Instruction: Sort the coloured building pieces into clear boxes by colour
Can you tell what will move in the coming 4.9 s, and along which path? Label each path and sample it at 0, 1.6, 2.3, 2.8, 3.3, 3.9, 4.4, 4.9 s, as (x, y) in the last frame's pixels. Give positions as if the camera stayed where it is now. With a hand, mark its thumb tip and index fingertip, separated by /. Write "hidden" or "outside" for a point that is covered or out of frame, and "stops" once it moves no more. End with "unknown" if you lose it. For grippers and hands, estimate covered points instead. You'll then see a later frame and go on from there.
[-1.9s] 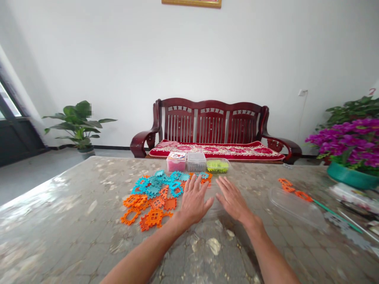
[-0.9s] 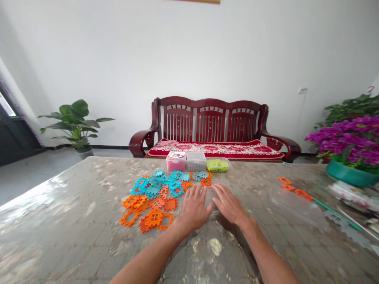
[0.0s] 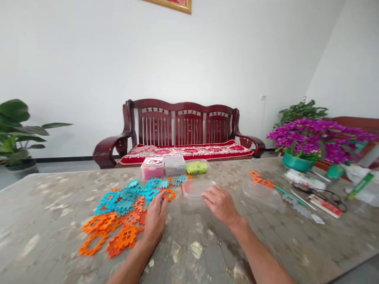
large clear plastic box: (198, 193) (265, 194) stops
large clear plastic lid: (198, 187) (266, 188) stops
small clear plastic box: (197, 168) (197, 168) (199, 170) (189, 195) (177, 207) (175, 206) stops
small clear plastic lid: (197, 163) (197, 163) (198, 165) (189, 188) (177, 200) (175, 199) stops
green building pieces: (196, 167) (196, 167) (198, 170) (188, 194) (176, 205) stops
left hand: (165, 199)/(167, 192) (164, 203)/(168, 196) (166, 206)/(171, 198) (168, 200)/(171, 189) (176, 205)/(176, 194) (180, 217)/(177, 196) (179, 214)/(178, 198) (173, 210)/(172, 190)
right hand: (206, 197)/(203, 198) (214, 184)/(211, 176) (209, 167)/(210, 168) (205, 194)/(205, 192) (194, 214)/(185, 206) (188, 208)/(183, 209) (186, 204)/(184, 207) (186, 197)/(183, 200)

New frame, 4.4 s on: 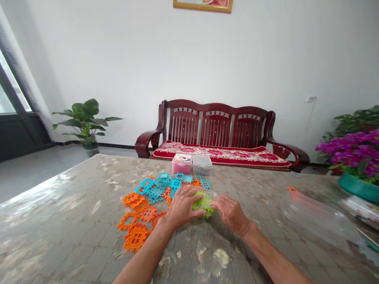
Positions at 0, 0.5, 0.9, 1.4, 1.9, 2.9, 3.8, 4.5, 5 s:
small clear plastic box: (204, 207) (203, 208) (202, 205) (201, 204) (201, 203) (200, 199) (191, 187) (232, 202) (228, 207)
small clear plastic lid: (204, 198) (204, 197) (204, 188) (231, 174) (313, 201) (318, 205) stops
green building pieces: (204, 204) (203, 205) (202, 201) (202, 200) (201, 199) (200, 196) (190, 204) (186, 203) (174, 197)
left hand: (205, 214)/(205, 198) (199, 209)/(200, 189) (195, 203)/(186, 175) (194, 200)/(193, 184) (189, 194)/(189, 184) (186, 183)/(187, 179) (177, 183)/(177, 172) (217, 214)/(215, 191) (195, 208)/(196, 202)
right hand: (214, 206)/(211, 209) (214, 199)/(211, 202) (217, 182)/(215, 185) (254, 179)/(248, 177) (343, 215)/(335, 213) (214, 193)/(213, 189) (209, 196)/(208, 184) (249, 193)/(244, 189) (261, 185)/(260, 179)

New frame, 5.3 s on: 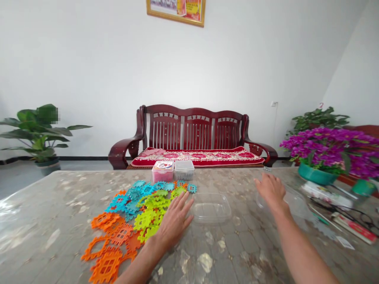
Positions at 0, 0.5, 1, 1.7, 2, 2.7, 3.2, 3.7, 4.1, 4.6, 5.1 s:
small clear plastic box: (211, 210) (211, 210) (206, 214) (204, 208) (203, 208) (204, 208) (206, 207) (237, 190) stops
small clear plastic lid: (284, 196) (278, 195) (216, 207) (204, 200) (203, 200) (204, 200) (206, 200) (237, 185) stops
green building pieces: (154, 213) (154, 213) (154, 213) (154, 213) (154, 213) (154, 213) (154, 213) (142, 213) (128, 211) (133, 209) (122, 214)
pile of orange and blue building pieces: (123, 222) (123, 222) (123, 222) (123, 222) (123, 222) (123, 222) (123, 222) (123, 222) (104, 222) (107, 216) (109, 214)
left hand: (189, 215)/(194, 201) (191, 216)/(194, 218) (187, 212)/(192, 198) (201, 204)/(202, 192) (203, 205)/(202, 194) (202, 205)/(203, 195) (183, 202)/(185, 193) (175, 218)/(176, 205) (155, 221)/(161, 210) (135, 239)/(143, 219) (143, 218)/(150, 207)
right hand: (257, 179)/(261, 177) (263, 182)/(261, 182) (201, 210)/(198, 208) (206, 201)/(206, 189) (206, 203)/(206, 192) (206, 202)/(206, 192) (200, 218)/(192, 205) (236, 194)/(227, 183) (193, 194)/(190, 183) (171, 201)/(171, 191) (176, 194)/(174, 190)

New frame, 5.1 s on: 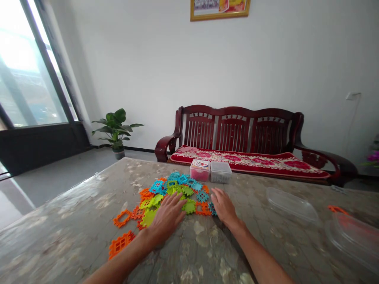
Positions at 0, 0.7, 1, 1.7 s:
left hand: (184, 211)/(189, 202) (205, 213)/(207, 206) (205, 212)/(206, 206) (207, 212)/(204, 207)
right hand: (213, 195)/(211, 190) (225, 186)/(222, 177) (225, 178)/(221, 169) (226, 175)/(224, 174)

